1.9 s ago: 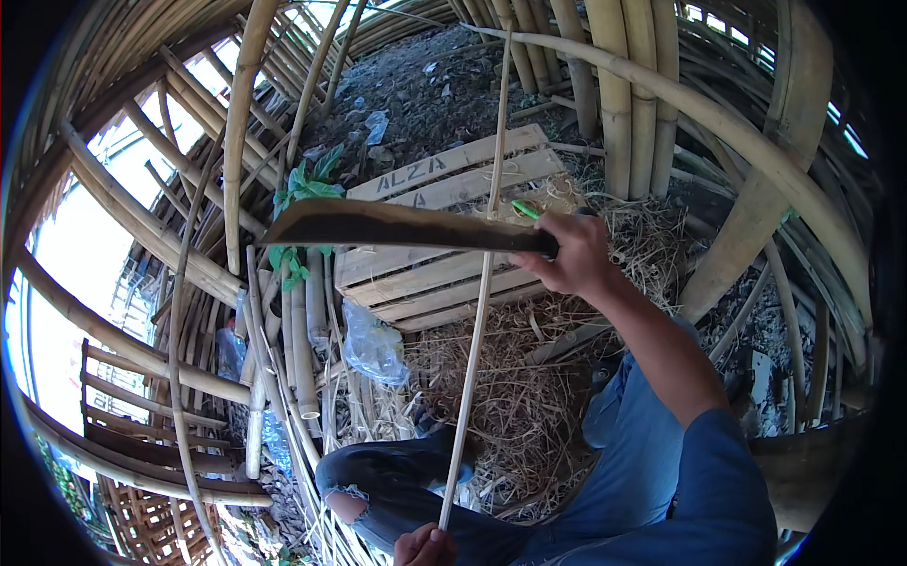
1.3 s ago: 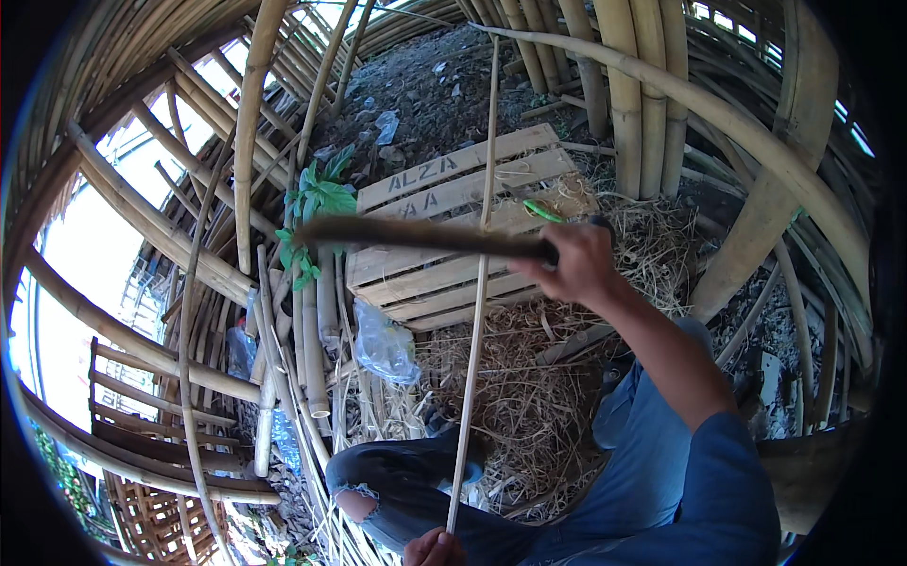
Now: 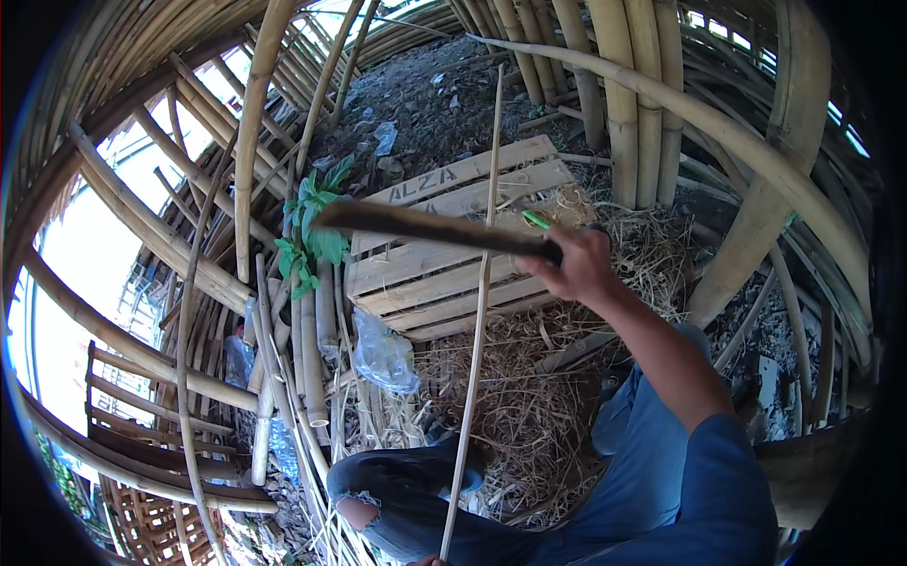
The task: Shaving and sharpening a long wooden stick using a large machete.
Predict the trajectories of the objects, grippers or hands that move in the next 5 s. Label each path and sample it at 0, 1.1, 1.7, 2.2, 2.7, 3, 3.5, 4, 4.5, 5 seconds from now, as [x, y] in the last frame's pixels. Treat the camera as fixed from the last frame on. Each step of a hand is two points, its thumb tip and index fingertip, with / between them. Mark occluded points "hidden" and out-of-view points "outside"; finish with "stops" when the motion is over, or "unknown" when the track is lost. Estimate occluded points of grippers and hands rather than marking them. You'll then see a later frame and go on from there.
large machete: [451, 231] [550, 166] [553, 154] [422, 402] [423, 361] [423, 393] [421, 320] [427, 406] [439, 400] [429, 331]
long thin bamboo stick: [482, 304] [513, 295] [530, 265] [459, 270] [468, 262] [463, 262] [481, 253] [473, 256] [482, 258] [492, 272]
left hand: [447, 562]/outside [497, 377]/[528, 390] [520, 418]/[542, 421] [479, 401]/[501, 406] [483, 408]/[503, 423] [484, 409]/[505, 423] [495, 419]/[513, 435] [484, 418]/[502, 440] [488, 425]/[506, 446] [489, 429]/[505, 454]
right hand: [526, 263]/[557, 258] [520, 274]/[525, 275] [535, 236]/[542, 252] [502, 342]/[515, 351] [519, 314]/[527, 324] [512, 331]/[520, 336] [529, 289]/[539, 303] [516, 330]/[525, 338] [520, 313]/[531, 322] [532, 294]/[539, 305]

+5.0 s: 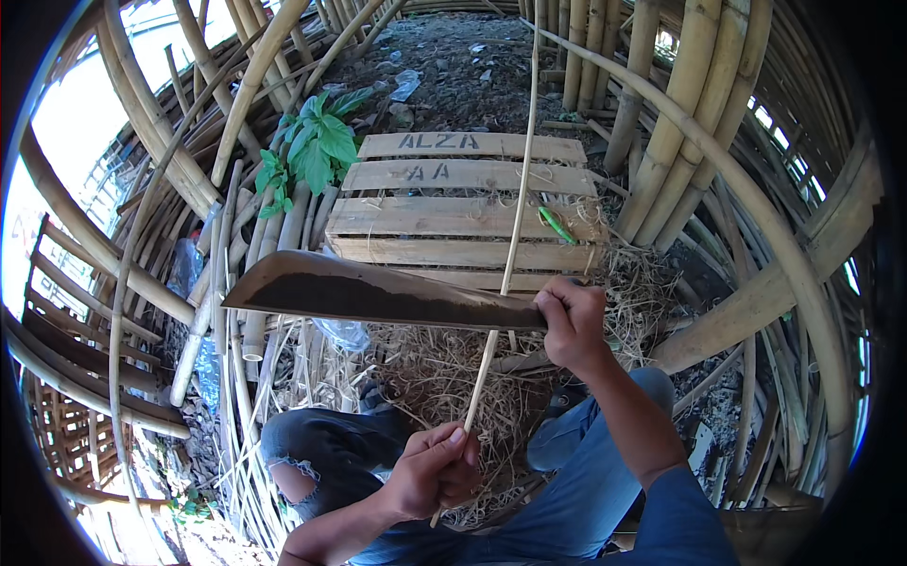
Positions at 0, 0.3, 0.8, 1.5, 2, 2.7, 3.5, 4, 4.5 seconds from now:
large machete: [418, 301] [423, 309] [414, 321] [430, 282] [428, 328] [501, 188] [517, 176] [487, 210] [531, 169]
long thin bamboo stick: [510, 262] [509, 260] [511, 257] [531, 256] [531, 260] [555, 264] [553, 268] [520, 267] [515, 280]
left hand: [459, 428]/[470, 459] [457, 430]/[470, 457] [462, 437]/[473, 464] [462, 447]/[474, 471] [464, 452]/[469, 477] [469, 455]/[467, 481] [429, 495]/[430, 515] [391, 500]/[398, 514] [368, 522]/[370, 533]
right hand: [541, 298]/[543, 311] [547, 294]/[548, 308] [548, 297]/[549, 310] [562, 289]/[557, 305] [564, 294]/[565, 307] [600, 249]/[593, 265] [608, 242]/[600, 254] [602, 252]/[591, 263] [618, 235]/[609, 244]

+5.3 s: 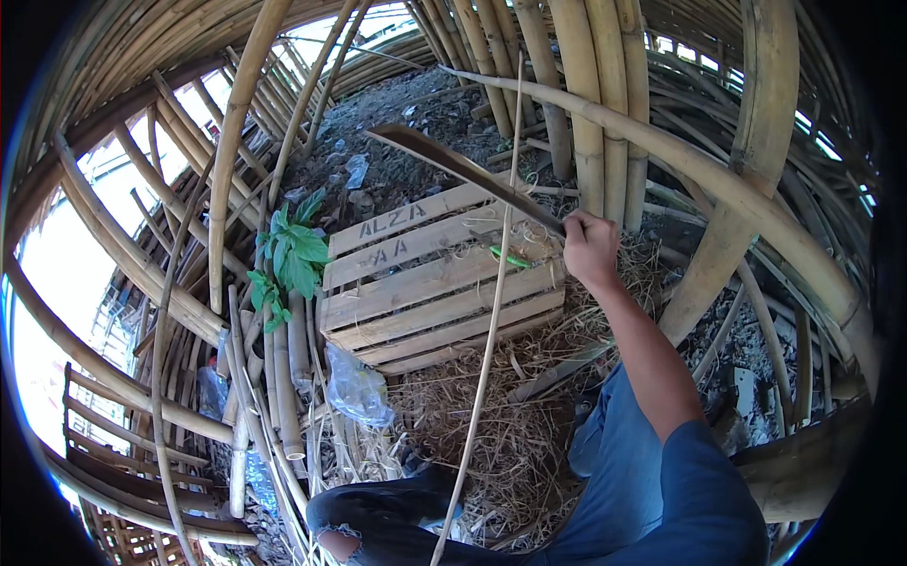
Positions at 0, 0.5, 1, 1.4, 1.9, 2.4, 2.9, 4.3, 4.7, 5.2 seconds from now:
large machete: [485, 181] [475, 199] [483, 195] [529, 147] [570, 163] [580, 157] [568, 164] [370, 329] [384, 438] [383, 372]
long thin bamboo stick: [493, 325] [487, 336] [494, 342] [483, 349] [268, 394] [253, 428] [343, 370] [433, 297] [431, 293] [432, 286]
left hand: outside outside outside outside outside outside [347, 564]/[354, 563] [445, 382]/[461, 385] [450, 397]/[460, 398] [448, 397]/[467, 401]
right hand: [564, 227]/[559, 237] [567, 228]/[562, 236] [566, 229]/[563, 237] [578, 194]/[573, 205] [589, 189]/[577, 216] [599, 194]/[586, 220] [580, 187]/[571, 228] [474, 325]/[488, 344] [462, 369]/[475, 372] [484, 317]/[489, 326]

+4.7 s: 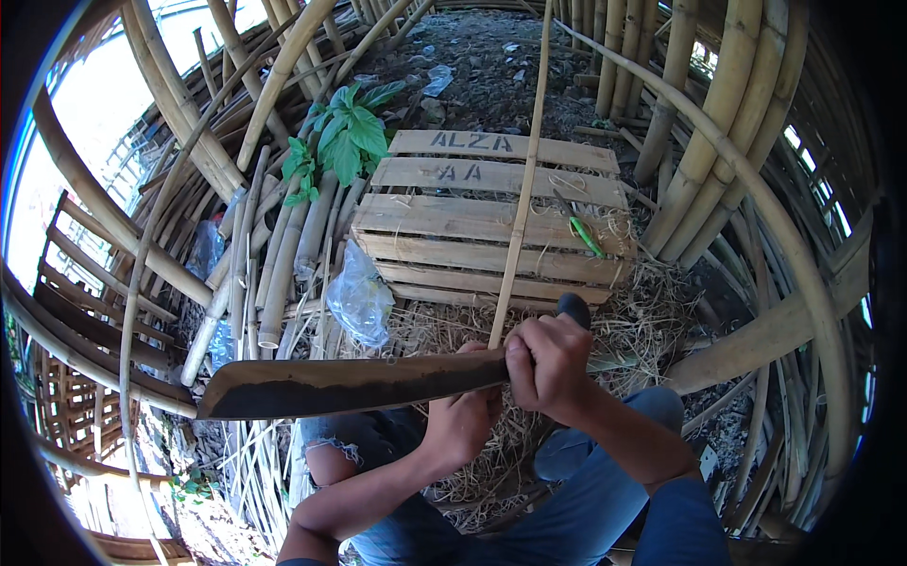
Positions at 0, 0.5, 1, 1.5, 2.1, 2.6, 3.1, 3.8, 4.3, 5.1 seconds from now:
large machete: [397, 382] [424, 306] [429, 293] [424, 325] [498, 154] [589, 161] [391, 275] [408, 331] [449, 246] [441, 285]
long thin bamboo stick: [516, 241] [524, 235] [538, 230] [533, 235] [562, 231] [555, 248] [519, 249] [518, 242] [516, 232] [533, 228]
left hand: [488, 363]/[497, 368] [490, 365]/[506, 377] [495, 379]/[512, 391] [496, 388]/[511, 401] [502, 393]/[515, 411] [507, 373]/[525, 397] [489, 342]/[502, 349] [479, 357]/[491, 357] [478, 364]/[487, 378] [477, 379]/[484, 389]
right hand: [516, 340]/[526, 348] [562, 293]/[561, 304] [570, 287]/[570, 301] [565, 299]/[565, 310] [573, 272]/[543, 291] [537, 285]/[538, 296] [493, 344]/[520, 319] [503, 339]/[536, 313] [530, 302]/[573, 280] [525, 312]/[575, 290]

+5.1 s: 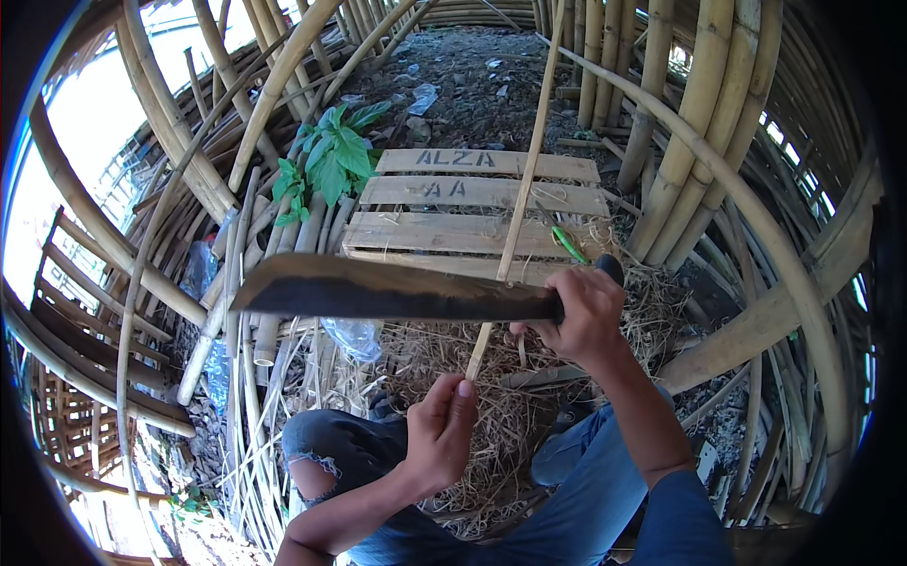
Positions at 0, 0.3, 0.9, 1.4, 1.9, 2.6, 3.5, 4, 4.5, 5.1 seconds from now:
large machete: [428, 296] [421, 331] [470, 197] [452, 235] [455, 245] [518, 173] [493, 198] [490, 208] [576, 141] [658, 146]
long thin bamboo stick: [513, 238] [512, 236] [535, 240] [518, 240] [525, 241] [552, 251] [513, 252] [515, 258] [509, 277] [563, 315]
left hand: [466, 384]/[473, 394] [461, 393]/[469, 404] [467, 420]/[473, 432] [451, 422]/[458, 428] [452, 430]/[456, 436] [449, 454]/[452, 456] [386, 477]/[391, 484] [372, 504]/[374, 507] [338, 511]/[340, 505] [348, 539]/[353, 525]
right hand: [509, 318]/[556, 294] [495, 343]/[539, 310] [540, 282]/[579, 274] [519, 305]/[564, 294] [527, 300]/[567, 294] [569, 262]/[600, 263] [550, 278]/[586, 281] [569, 273]/[601, 270] [598, 239]/[618, 258] [622, 221]/[606, 249]

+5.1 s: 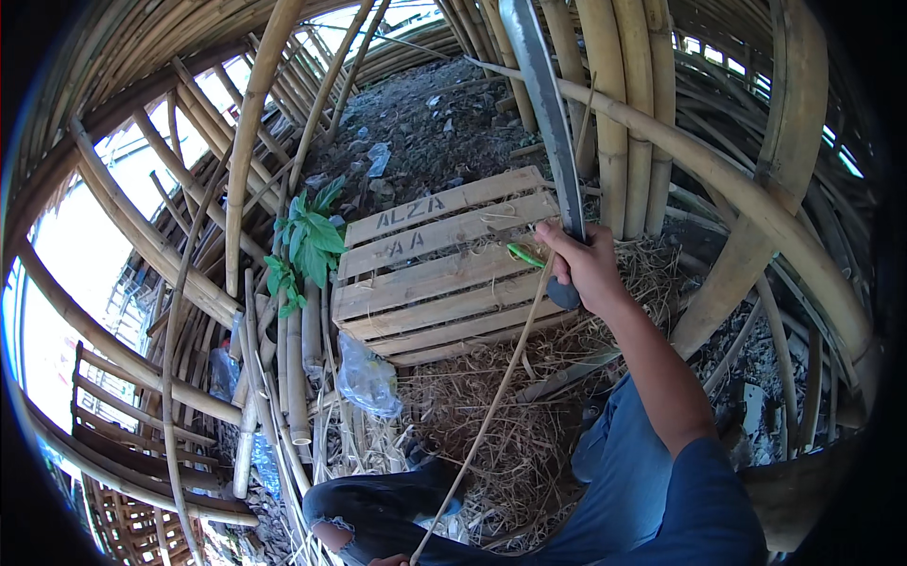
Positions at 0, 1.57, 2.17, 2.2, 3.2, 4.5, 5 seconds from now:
large machete: [556, 134] [397, 356] [410, 361] [413, 331] [408, 302] [429, 274] [431, 278]
long thin bamboo stick: [529, 323] [467, 323] [474, 321] [476, 327] [480, 328] [490, 332] [490, 337]
left hand: outside/[410, 561] [459, 411]/[473, 429] [466, 420]/[482, 440] [466, 422]/[482, 441] [468, 432]/[483, 452] [466, 458]/[480, 475] [462, 477]/[470, 493]
right hand: [546, 220]/[544, 250] [496, 315]/[505, 323] [504, 303]/[516, 309] [511, 289]/[522, 296] [519, 288]/[525, 299] [535, 270]/[540, 285] [546, 259]/[547, 271]

